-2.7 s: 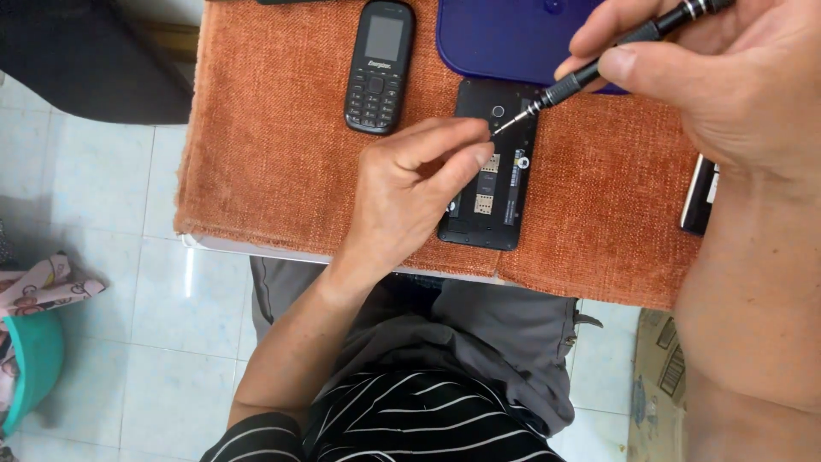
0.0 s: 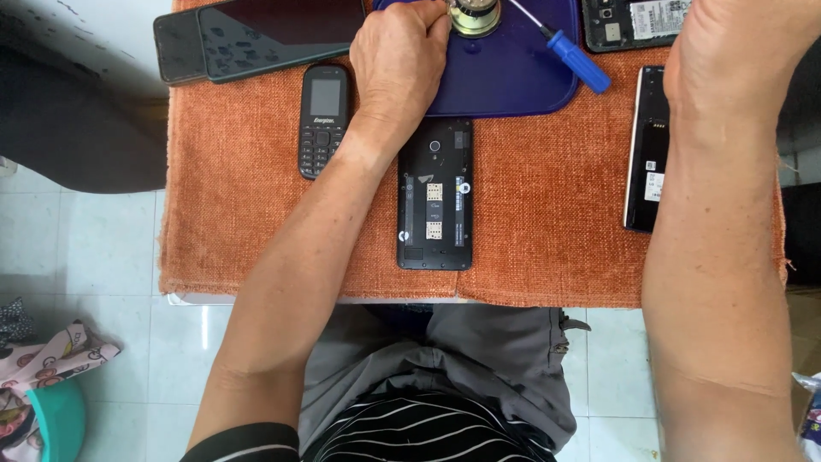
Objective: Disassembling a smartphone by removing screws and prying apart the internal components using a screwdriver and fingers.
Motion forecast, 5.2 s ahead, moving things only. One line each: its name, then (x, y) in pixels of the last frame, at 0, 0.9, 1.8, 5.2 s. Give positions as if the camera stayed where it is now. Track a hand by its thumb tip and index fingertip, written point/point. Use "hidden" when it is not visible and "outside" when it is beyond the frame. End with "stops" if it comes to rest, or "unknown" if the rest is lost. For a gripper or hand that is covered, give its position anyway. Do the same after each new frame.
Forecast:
black precision screwdriver: hidden (527, 142) (514, 190) hidden
left hand: (441, 17)/(449, 21) (442, 264)/(427, 229) (444, 259)/(426, 230) (430, 298)/(429, 219)

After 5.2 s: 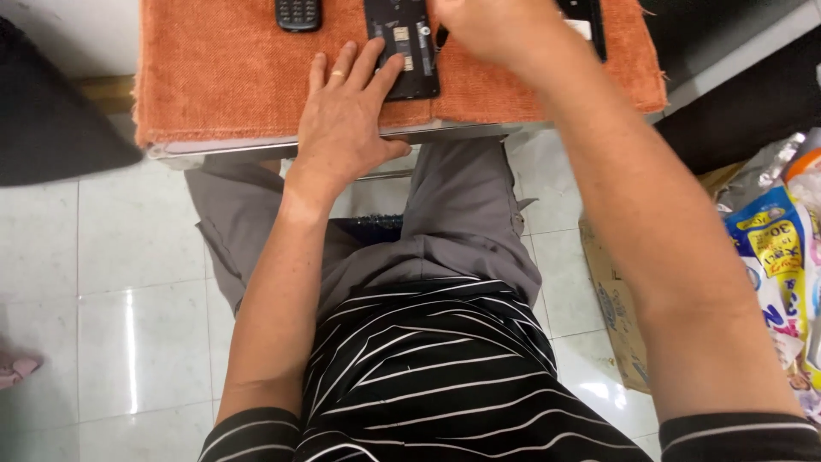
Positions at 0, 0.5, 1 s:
black precision screwdriver: hidden (448, 21) outside

